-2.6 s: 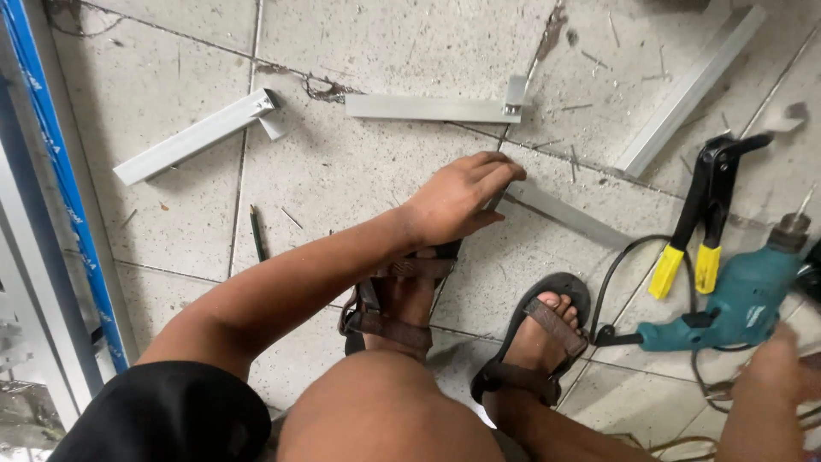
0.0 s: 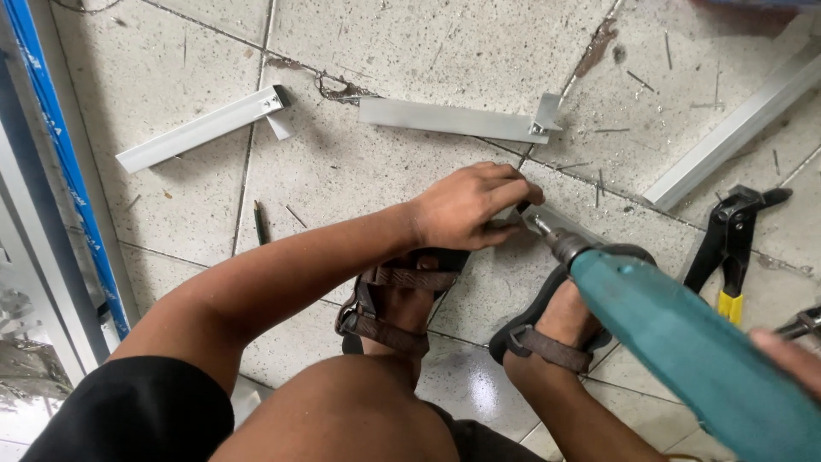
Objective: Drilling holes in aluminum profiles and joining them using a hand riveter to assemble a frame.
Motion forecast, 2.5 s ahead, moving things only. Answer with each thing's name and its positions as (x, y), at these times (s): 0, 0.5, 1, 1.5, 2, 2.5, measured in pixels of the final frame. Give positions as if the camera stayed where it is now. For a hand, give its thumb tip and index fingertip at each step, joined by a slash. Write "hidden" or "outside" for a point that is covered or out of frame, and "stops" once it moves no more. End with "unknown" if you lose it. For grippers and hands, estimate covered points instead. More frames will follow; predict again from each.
teal electric drill: hidden hidden (630, 359) (649, 361) stops
left hand: (522, 226)/(524, 205) (502, 228)/(523, 212) (516, 217)/(523, 211) stops

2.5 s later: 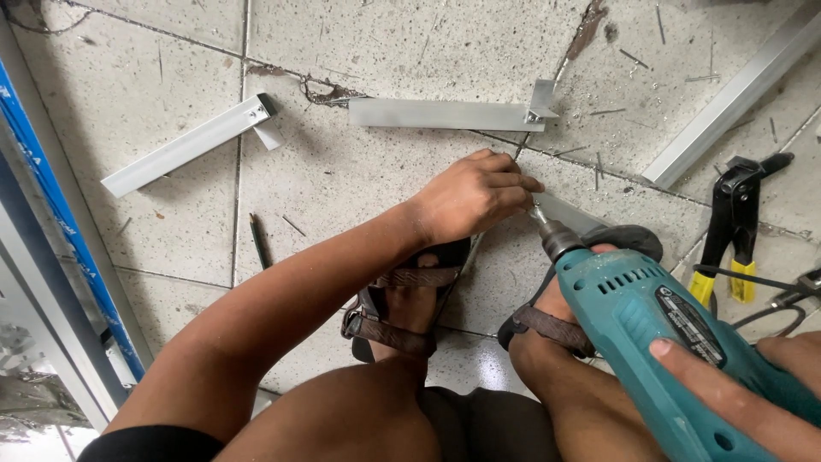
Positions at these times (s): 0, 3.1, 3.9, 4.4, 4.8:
teal electric drill: (667, 350) (719, 385) (683, 343) stops
black hand riveter with yellow grips: (731, 228) (731, 228) (701, 233) (735, 300) (487, 324)
short aluminum profile with bracket: (568, 214) (623, 238) (704, 262) stops
left hand: (522, 210)/(530, 202) (528, 224)/(570, 175) (582, 281)/(620, 242) (783, 315)/(757, 263) (494, 337)/(491, 313)
right hand: (695, 444)/(646, 352) (721, 426)/(707, 398) (672, 264)/(731, 209) (681, 332)/(646, 304) outside

